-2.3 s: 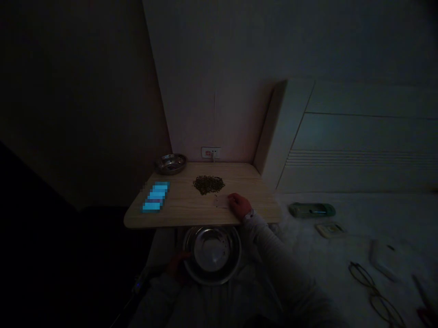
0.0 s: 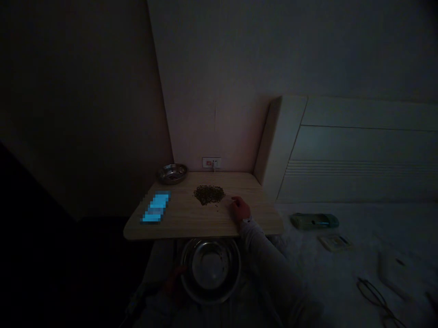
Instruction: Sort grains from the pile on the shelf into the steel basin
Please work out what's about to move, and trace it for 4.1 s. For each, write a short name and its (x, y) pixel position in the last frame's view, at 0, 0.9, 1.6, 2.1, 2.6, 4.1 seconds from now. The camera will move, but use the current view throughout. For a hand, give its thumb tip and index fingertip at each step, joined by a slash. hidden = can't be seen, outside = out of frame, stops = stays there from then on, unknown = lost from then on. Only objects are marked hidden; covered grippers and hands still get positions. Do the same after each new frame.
translucent plastic scraper: (227, 200) (222, 202) (220, 205) (218, 207) (218, 209) (217, 210)
right hand: (234, 203)/(231, 199) (230, 205)/(228, 200) (229, 207)/(227, 202) (229, 208)/(226, 204) (228, 209)/(225, 205) (227, 211)/(224, 207)

